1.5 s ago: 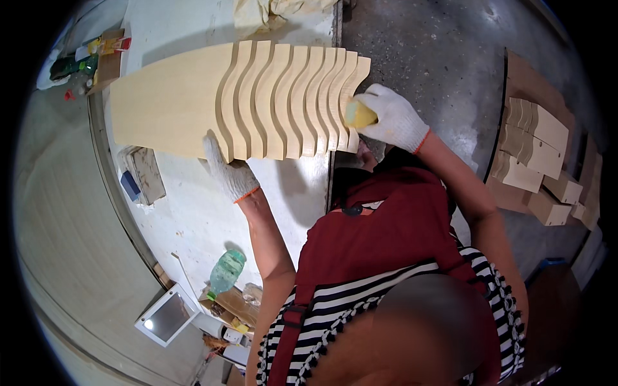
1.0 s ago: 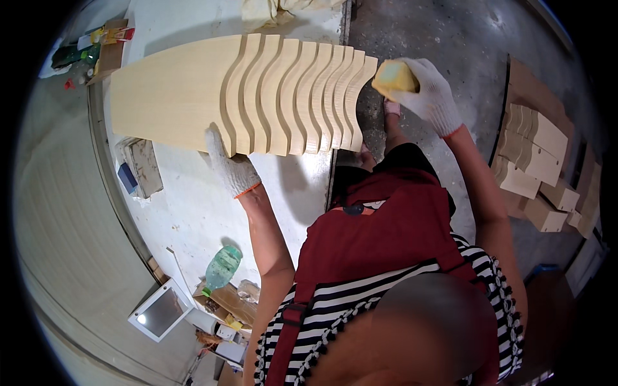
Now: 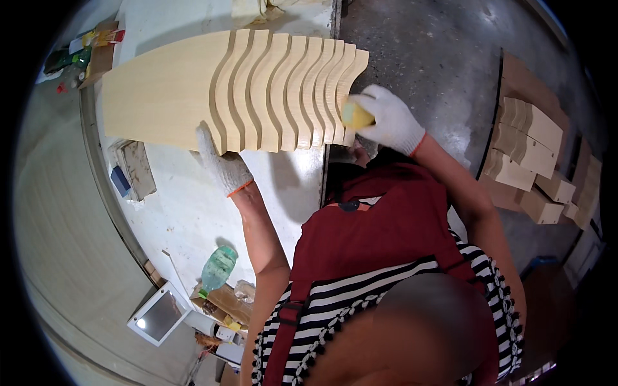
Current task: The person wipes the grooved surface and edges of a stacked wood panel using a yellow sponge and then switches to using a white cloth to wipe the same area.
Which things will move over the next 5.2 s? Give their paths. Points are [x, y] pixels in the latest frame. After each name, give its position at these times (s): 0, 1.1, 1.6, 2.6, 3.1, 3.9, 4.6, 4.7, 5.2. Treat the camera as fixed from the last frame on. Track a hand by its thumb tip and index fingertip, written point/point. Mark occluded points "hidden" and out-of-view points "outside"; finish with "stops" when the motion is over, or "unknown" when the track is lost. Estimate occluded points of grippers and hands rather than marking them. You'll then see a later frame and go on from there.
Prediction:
yellow sponge: [356, 115] [357, 107] [357, 97] [354, 72] [355, 157] [352, 57] [343, 139] [352, 165] [344, 48]
right hand: [359, 125]/[352, 99] [363, 119]/[354, 94] [363, 111]/[352, 84] [352, 84]/[350, 56] [364, 170]/[349, 148] [352, 67]/[345, 42] [348, 153]/[339, 129] [360, 178]/[349, 157] [339, 63]/[338, 40]

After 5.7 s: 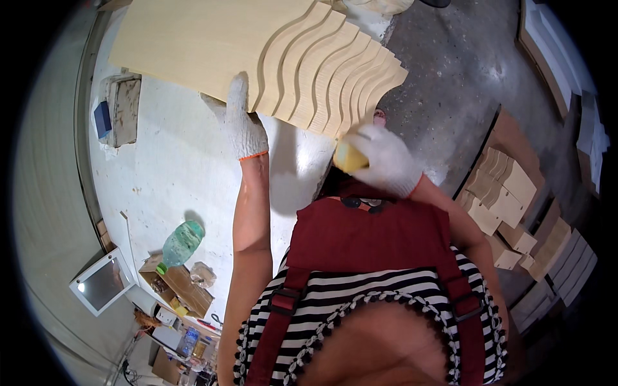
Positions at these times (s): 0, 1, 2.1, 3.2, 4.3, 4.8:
yellow sponge: [349, 156] [345, 128] [356, 142] [335, 126] [330, 143] [368, 114]
right hand: [354, 167]/[346, 138] [342, 140]/[344, 112] [360, 152]/[351, 120] [334, 139]/[334, 107] [338, 148]/[321, 118] [371, 109]/[368, 95]

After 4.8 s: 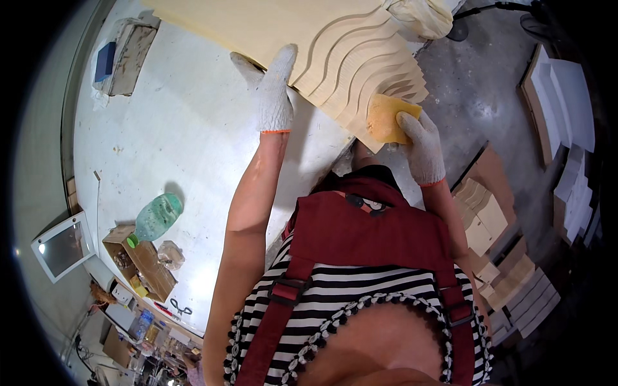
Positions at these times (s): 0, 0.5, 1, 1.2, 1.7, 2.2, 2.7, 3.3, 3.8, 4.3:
yellow sponge: [391, 120] [391, 124] [365, 122] [365, 122] [369, 122] [371, 110] [376, 121] [363, 122] [389, 62] [355, 132]
right hand: [399, 116]/[393, 103] [405, 118]/[395, 100] [366, 140]/[384, 97] [366, 148]/[386, 98] [378, 134]/[383, 104] [370, 128]/[385, 92] [376, 138]/[388, 109] [360, 136]/[370, 103] [387, 69]/[400, 43] [354, 146]/[358, 112]

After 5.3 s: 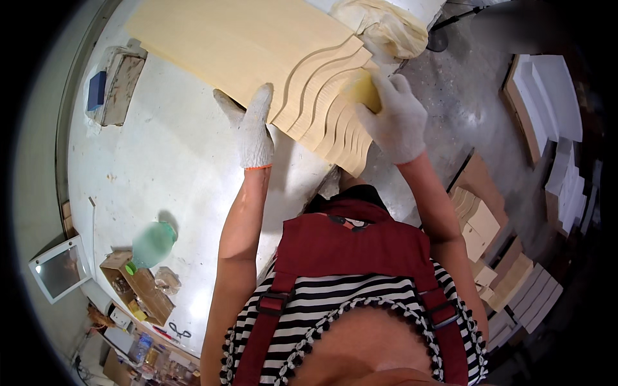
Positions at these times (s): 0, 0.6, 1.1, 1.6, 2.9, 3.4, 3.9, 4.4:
yellow sponge: [363, 90] [365, 100] [384, 83] [338, 139] [318, 151] [321, 135] [315, 151] [329, 126]
right hand: [359, 101]/[369, 74] [359, 109]/[371, 86] [379, 87]/[392, 73] [333, 155]/[340, 132] [321, 162]/[324, 137] [318, 148]/[320, 121] [317, 160]/[320, 135] [330, 142]/[328, 114]

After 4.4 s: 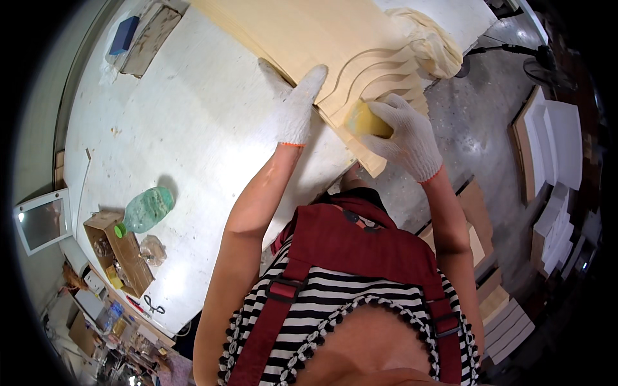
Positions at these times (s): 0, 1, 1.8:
yellow sponge: [368, 121] [387, 71] [436, 68]
right hand: [365, 136]/[369, 109] [383, 76]/[397, 58] [437, 68]/[446, 62]

